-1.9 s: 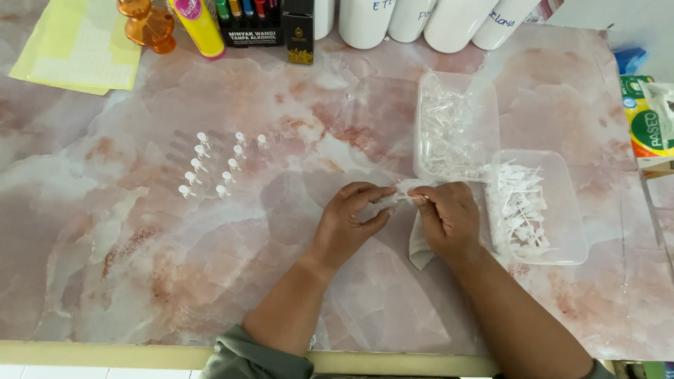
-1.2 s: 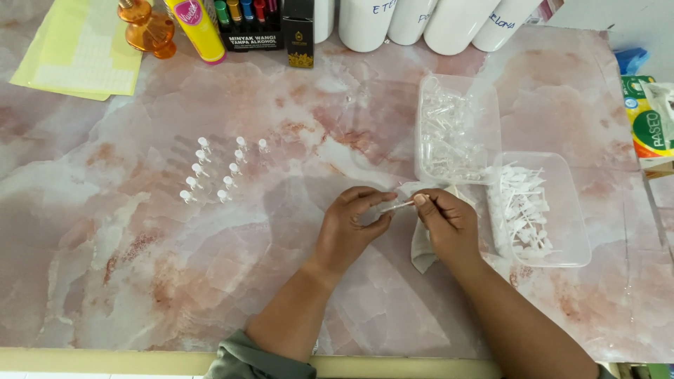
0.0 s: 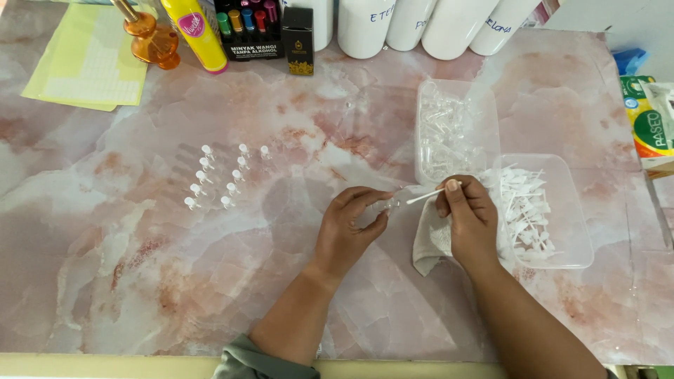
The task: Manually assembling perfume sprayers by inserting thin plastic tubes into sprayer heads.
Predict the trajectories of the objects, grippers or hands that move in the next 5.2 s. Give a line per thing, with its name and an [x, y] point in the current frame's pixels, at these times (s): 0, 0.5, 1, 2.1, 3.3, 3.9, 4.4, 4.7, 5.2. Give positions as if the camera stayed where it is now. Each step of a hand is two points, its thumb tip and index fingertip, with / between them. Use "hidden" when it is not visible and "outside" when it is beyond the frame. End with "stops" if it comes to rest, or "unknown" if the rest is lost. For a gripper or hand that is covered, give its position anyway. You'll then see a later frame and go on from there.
thin white stick: [427, 196] [415, 206] [422, 204] [424, 201] [423, 202] [423, 202] [413, 208] [409, 201] [413, 211]
left hand: [386, 211]/[391, 193] [389, 213]/[392, 196] [391, 215]/[393, 196] [392, 215]/[395, 196] [395, 221]/[401, 200] [393, 219]/[396, 197] [391, 212]/[399, 198] [392, 215]/[393, 197] [392, 215]/[400, 204]
right hand: [452, 180]/[437, 189] [435, 197]/[426, 196] [444, 196]/[438, 197] [446, 196]/[436, 197] [442, 194]/[434, 195] [448, 193]/[437, 196] [431, 195]/[420, 207] [429, 190]/[416, 196] [429, 195]/[418, 206]

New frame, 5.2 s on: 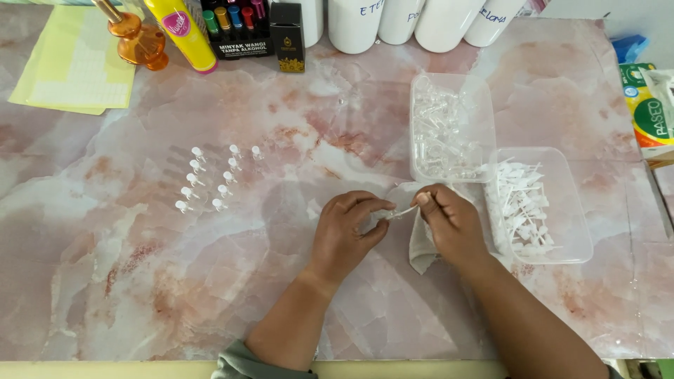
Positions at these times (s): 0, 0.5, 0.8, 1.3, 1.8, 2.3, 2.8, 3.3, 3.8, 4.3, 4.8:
small clear vial: [377, 217] [369, 200] [352, 185] [354, 186] [383, 208] [384, 208] [378, 206] [388, 212] [387, 212] stops
thin white stick: [404, 212] [399, 197] [381, 192] stops
off-white cloth: [423, 242] [423, 242] [423, 242] [435, 238] [458, 255] [458, 260] [462, 256] [446, 256] [443, 257] [490, 279] [482, 276]
left hand: [385, 215]/[392, 203] [375, 210]/[371, 191] [360, 195]/[345, 166] [363, 200]/[353, 169] [404, 228]/[393, 191] [405, 225]/[395, 189] [398, 225]/[386, 188] [401, 226]/[394, 202] [390, 222]/[392, 198] [391, 223]/[392, 203] [400, 228]/[391, 207]
right hand: [423, 193]/[412, 204] [422, 199]/[413, 194] [396, 208]/[385, 197] [422, 237]/[416, 236] [404, 205]/[404, 197] [409, 200]/[400, 206] [418, 207]/[425, 208] [414, 206]/[417, 211] [400, 223]/[402, 209] [397, 222]/[405, 214] [404, 219]/[407, 211]

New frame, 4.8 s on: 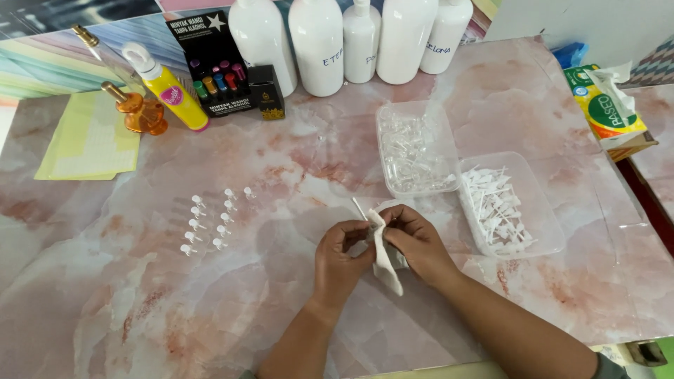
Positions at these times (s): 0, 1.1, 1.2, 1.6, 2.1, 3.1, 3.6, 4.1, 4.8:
left hand: [378, 243]/[367, 225] [375, 238]/[369, 216] [376, 238]/[366, 213] [377, 237]/[370, 217] [379, 238]/[375, 221] [368, 234]/[354, 200] [373, 236]/[351, 205] [372, 239]/[336, 199] [374, 245]/[346, 205]
right hand: [381, 234]/[383, 227] [377, 230]/[377, 221] [382, 229]/[383, 221] [377, 225]/[376, 219] [381, 223]/[382, 223] [374, 224]/[374, 217] [377, 227]/[375, 215] [376, 226]/[374, 216] [382, 235]/[383, 225]

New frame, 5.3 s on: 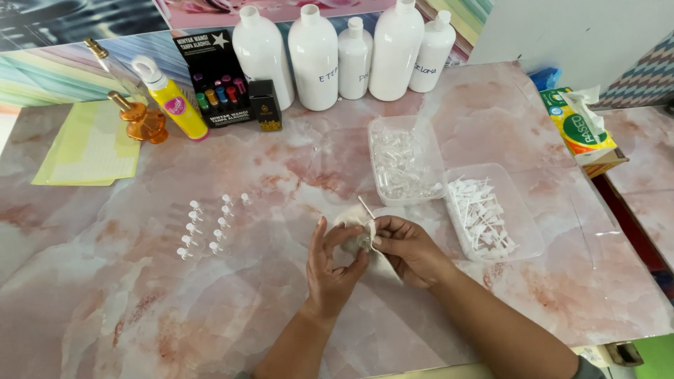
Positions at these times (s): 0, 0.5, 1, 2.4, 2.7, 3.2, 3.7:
small clear vial: [361, 241] [359, 241] [349, 229] [338, 228] [461, 212] hidden hidden
off-white cloth: [377, 251] [393, 255] [416, 268] [441, 273] stops
left hand: [364, 247]/[323, 220] [363, 247]/[324, 211] [350, 241]/[325, 199] [340, 229]/[330, 208] [469, 225]/[452, 188] [546, 196]/[501, 195] [534, 196]/[510, 182]
right hand: [374, 241]/[373, 229] [397, 235]/[398, 222] [373, 251]/[371, 238] [360, 244]/[380, 247] [469, 206]/[471, 194] [500, 204]/[501, 191] [512, 200]/[501, 191]

